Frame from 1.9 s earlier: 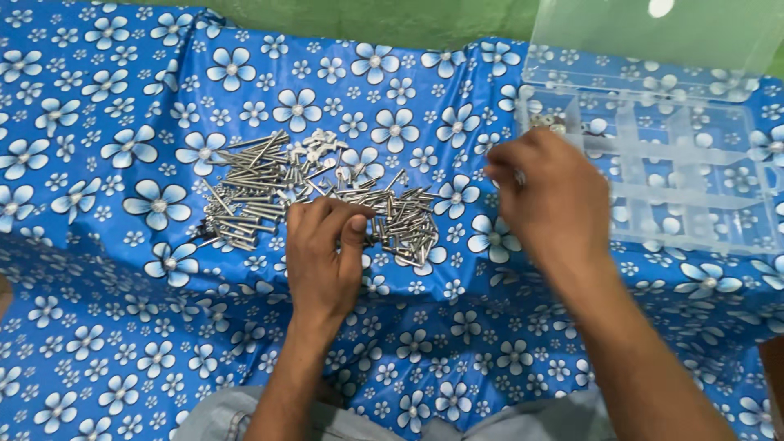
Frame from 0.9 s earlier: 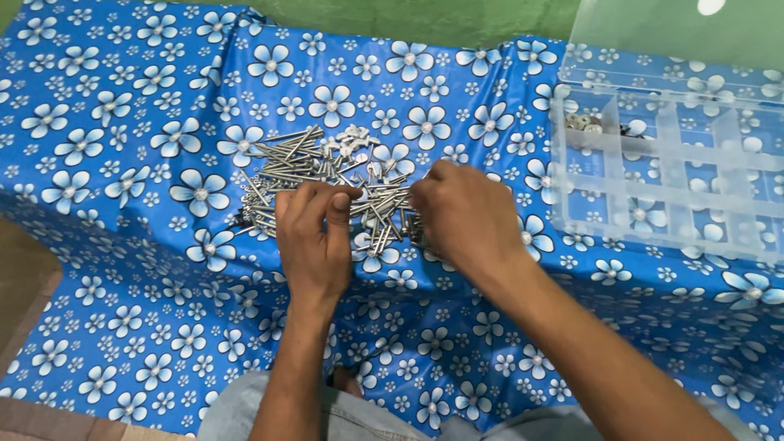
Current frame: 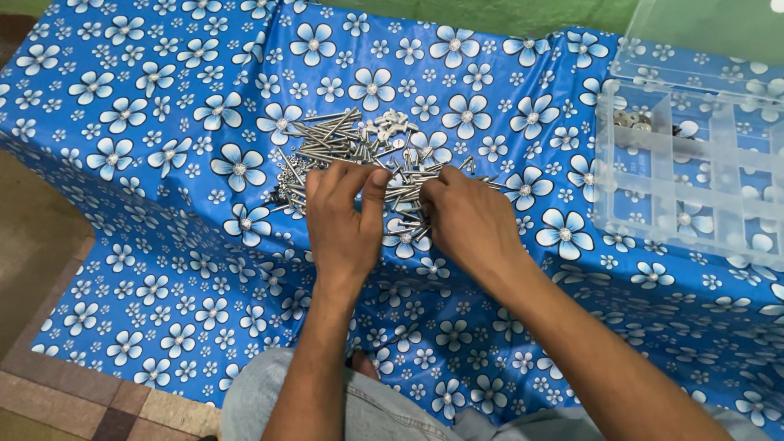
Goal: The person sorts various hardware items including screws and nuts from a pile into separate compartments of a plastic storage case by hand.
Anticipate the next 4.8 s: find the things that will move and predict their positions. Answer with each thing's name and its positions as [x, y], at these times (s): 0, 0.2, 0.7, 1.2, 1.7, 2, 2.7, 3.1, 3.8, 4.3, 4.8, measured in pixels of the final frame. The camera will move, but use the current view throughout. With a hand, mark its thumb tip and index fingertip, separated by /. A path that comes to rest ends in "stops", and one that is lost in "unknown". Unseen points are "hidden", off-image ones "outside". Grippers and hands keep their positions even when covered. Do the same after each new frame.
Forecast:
left hand: [385, 171]/[382, 174] [387, 174]/[383, 175] [368, 171]/[371, 170] [365, 170]/[367, 168] [383, 177]/[381, 176] [419, 193]/[417, 189] [415, 213]/[430, 195] [355, 193]/[383, 175] [311, 184]/[341, 136] [309, 181]/[347, 141] [313, 178]/[353, 149]
right hand: [430, 206]/[432, 204] [431, 208]/[432, 205] [425, 209]/[422, 207] [417, 224]/[405, 216] [415, 222]/[412, 216] [441, 205]/[434, 199] [693, 92]/[703, 89] [542, 147]/[549, 139] [403, 214]/[392, 195] [411, 176]/[391, 160] [385, 169]/[394, 168]

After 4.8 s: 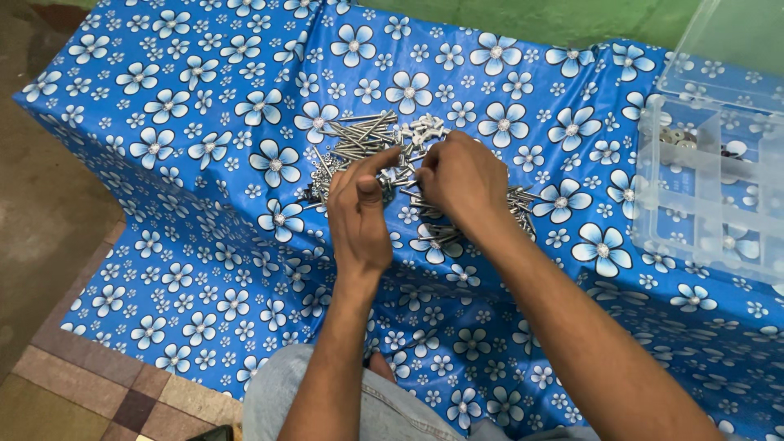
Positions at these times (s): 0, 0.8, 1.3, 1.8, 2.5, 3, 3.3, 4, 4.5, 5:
small white plastic piece: hidden hidden hidden hidden hidden [593, 134] [783, 144] hidden hidden hidden
left hand: [364, 178]/[397, 151] [464, 209]/[477, 187] [460, 207]/[472, 188] [444, 201]/[459, 183] [428, 193]/[446, 181] [489, 222]/[482, 184] [488, 224]/[481, 178] [463, 206]/[461, 181] [457, 203]/[455, 181] [456, 203]/[452, 184]
right hand: [421, 173]/[430, 173] [629, 142]/[639, 141] outside [527, 152]/[518, 143] [451, 147]/[450, 144] [593, 142]/[602, 133] outside [495, 145]/[497, 130] [448, 139]/[448, 131] [455, 137]/[449, 130]

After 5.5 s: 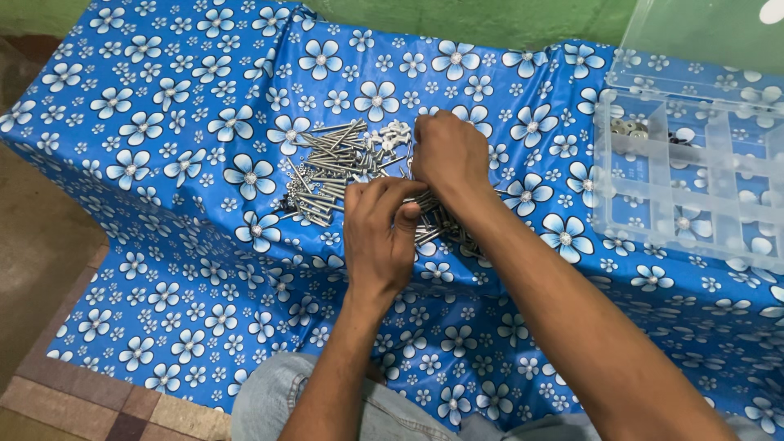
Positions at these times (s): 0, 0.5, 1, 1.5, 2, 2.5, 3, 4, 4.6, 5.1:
bunch of small white plastic pieces: hidden hidden hidden [392, 133] [392, 133] [395, 137] [404, 138] [685, 110] [731, 151] [731, 151]
right hand: [425, 141]/[423, 138] [586, 130]/[584, 119] [728, 124]/[730, 111] [433, 152]/[431, 136] [404, 145]/[402, 129] [406, 147]/[408, 136] [406, 145]/[411, 137] [682, 120]/[703, 105] [761, 151]/[747, 140] [748, 122]/[723, 113]

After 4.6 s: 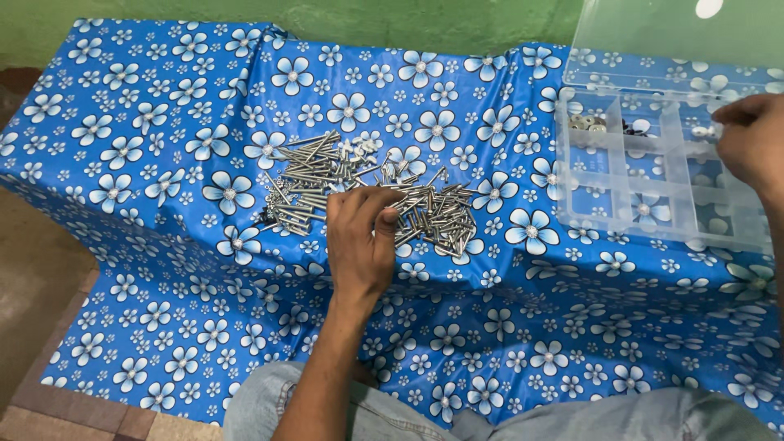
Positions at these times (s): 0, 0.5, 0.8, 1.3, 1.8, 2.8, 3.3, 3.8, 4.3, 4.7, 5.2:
small white plastic piece: hidden hidden hidden hidden [373, 149] [415, 151] [442, 152] [712, 101] hidden hidden hidden
left hand: [395, 204]/[400, 194] [393, 202]/[399, 192] [390, 200]/[390, 193] [352, 209]/[368, 189] [348, 207]/[363, 187] [350, 205]/[366, 188] [365, 210]/[383, 193] [368, 213]/[385, 196] [369, 212]/[387, 193] [363, 207]/[376, 190] [355, 199]/[364, 184]
right hand: [730, 133]/[716, 124] [709, 106]/[686, 99] [523, 116]/[509, 103] [374, 169]/[364, 151] [380, 165]/[375, 147] [392, 168]/[386, 161] [445, 156]/[447, 147] [701, 113]/[708, 116] [638, 118]/[638, 106] [394, 152]/[391, 144] [378, 150]/[372, 140]

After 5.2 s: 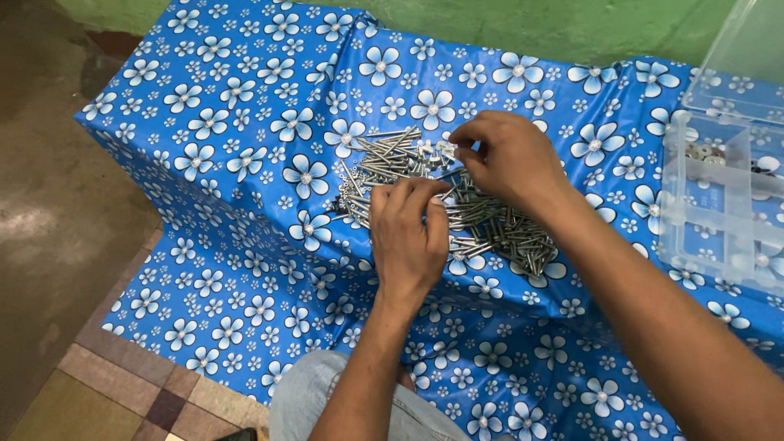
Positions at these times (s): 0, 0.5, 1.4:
small white plastic piece: hidden [443, 152] [486, 149]
left hand: [435, 201]/[446, 187] [434, 203]/[444, 189] [488, 160]/[490, 126]
right hand: [460, 153]/[455, 142] [451, 164]/[446, 152] [494, 148]/[496, 141]

